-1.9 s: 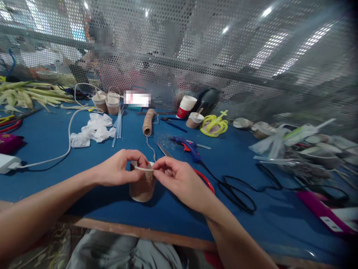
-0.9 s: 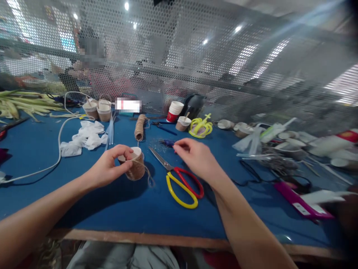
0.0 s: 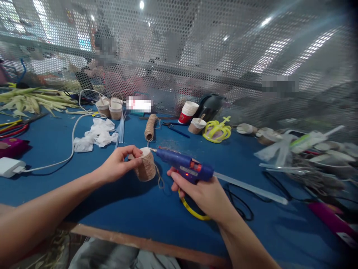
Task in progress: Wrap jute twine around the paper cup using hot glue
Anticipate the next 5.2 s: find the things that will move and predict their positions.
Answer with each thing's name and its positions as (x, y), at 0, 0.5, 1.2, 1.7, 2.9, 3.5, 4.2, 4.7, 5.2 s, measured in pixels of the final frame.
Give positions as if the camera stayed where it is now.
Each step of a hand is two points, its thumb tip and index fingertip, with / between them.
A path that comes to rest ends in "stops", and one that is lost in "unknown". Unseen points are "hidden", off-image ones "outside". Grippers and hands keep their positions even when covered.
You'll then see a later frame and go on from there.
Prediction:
blue hot glue gun: (186, 165) (178, 172) (180, 168) (180, 166) (180, 168) (182, 166) (182, 168) (180, 171) (177, 174)
jute twine strand: (159, 176) (159, 177) (158, 175) (158, 175) (157, 177) (158, 176) (158, 177) (158, 178) (152, 182)
right hand: (172, 172)/(172, 175) (168, 181)/(167, 188) (171, 183)/(168, 178) (170, 176)/(174, 189) (170, 180)/(168, 188) (171, 174)/(174, 187) (171, 176)/(176, 191) (169, 186)/(164, 188) (170, 188)/(164, 188)

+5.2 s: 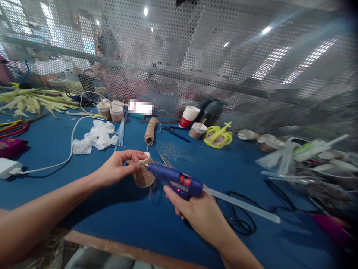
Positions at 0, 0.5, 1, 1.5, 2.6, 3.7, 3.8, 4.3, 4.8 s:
twine-wrapped paper cup: (144, 172) (144, 172) (144, 172) (144, 172) (144, 172) (141, 175) (140, 176) (142, 186) (144, 192)
blue hot glue gun: (177, 181) (181, 174) (181, 172) (181, 173) (194, 166) (190, 158) stops
jute twine strand: (151, 188) (157, 183) (157, 185) (157, 185) (156, 184) (151, 173) (153, 171) (157, 170) (158, 170)
left hand: (145, 164)/(138, 169) (145, 164)/(137, 168) (145, 164)/(137, 169) (144, 165)/(137, 169) (143, 163)/(136, 167) (141, 168)/(134, 170) (141, 169)/(134, 171) (143, 177)/(135, 179) (141, 179)/(135, 182)
right hand: (169, 195)/(163, 195) (171, 182)/(174, 197) (171, 180)/(175, 196) (171, 182)/(174, 197) (180, 174)/(179, 178) (150, 177)/(154, 181) (154, 172)/(154, 179) (160, 168)/(162, 177) (160, 171)/(161, 170)

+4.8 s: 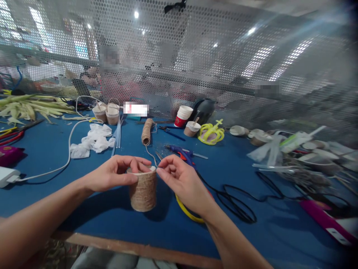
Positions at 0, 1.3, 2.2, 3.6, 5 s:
twine-wrapped paper cup: (143, 190) (141, 190) (139, 187) (140, 175) (141, 173)
blue hot glue gun: (184, 153) (184, 153) (184, 153) (185, 152) (180, 174)
jute twine strand: (156, 168) (153, 178) (149, 177) (157, 179) (155, 174)
left hand: (140, 177)/(134, 180) (142, 189)/(139, 181) (145, 182)/(140, 182) (140, 170)/(136, 174) (140, 167)/(135, 168)
right hand: (157, 168)/(158, 168) (156, 179)/(151, 185) (152, 179)/(147, 180) (184, 156)/(185, 152) (170, 183)/(174, 192)

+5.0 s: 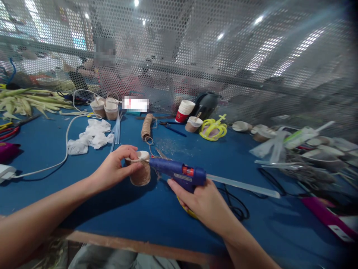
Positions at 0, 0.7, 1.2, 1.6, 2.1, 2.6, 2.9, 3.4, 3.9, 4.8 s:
right hand: (170, 180)/(175, 190) (172, 178)/(172, 187) (171, 180)/(174, 187) (170, 181)/(179, 195) (171, 176)/(179, 189) (170, 179)/(181, 195) (170, 179)/(184, 198) (172, 176)/(182, 190) (171, 178)/(183, 195) (171, 177)/(185, 194)

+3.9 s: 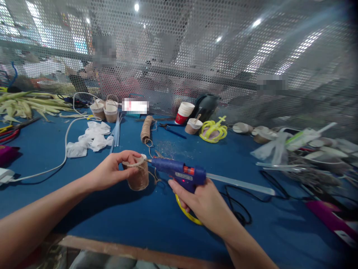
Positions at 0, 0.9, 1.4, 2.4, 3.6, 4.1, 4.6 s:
blue hot glue gun: (181, 171) (181, 170) (179, 174) (180, 169) (188, 157) (189, 146) (189, 155)
right hand: (170, 181)/(182, 198) (170, 180)/(184, 198) (168, 183)/(180, 200) (169, 178)/(183, 197) (182, 163)/(179, 168) (188, 146)/(188, 147) (149, 178)/(153, 172)

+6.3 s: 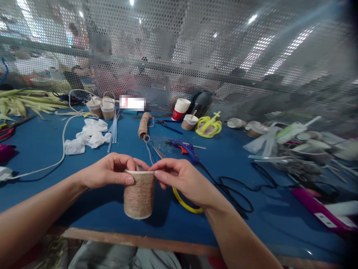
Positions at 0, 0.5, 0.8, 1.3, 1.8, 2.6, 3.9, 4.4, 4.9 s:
twine-wrapped paper cup: (139, 194) (142, 181) (140, 182) (138, 182) (138, 182) (137, 172) (138, 169) stops
blue hot glue gun: (186, 149) (186, 149) (186, 149) (186, 149) (186, 149) (186, 149) (192, 136) (180, 164) (176, 169)
left hand: (136, 180)/(129, 179) (139, 182)/(141, 172) (143, 177)/(141, 174) (144, 173)/(140, 176) (142, 173)/(140, 174) (137, 165)/(134, 166) (137, 161)/(134, 161) (137, 159)/(133, 161) (139, 159)/(134, 162)
right hand: (154, 173)/(149, 172) (155, 174)/(152, 177) (151, 173)/(147, 177) (148, 174)/(143, 173) (149, 172)/(146, 175) (152, 176)/(151, 169) (183, 148)/(185, 147) (167, 172)/(171, 181) (167, 177)/(169, 184)

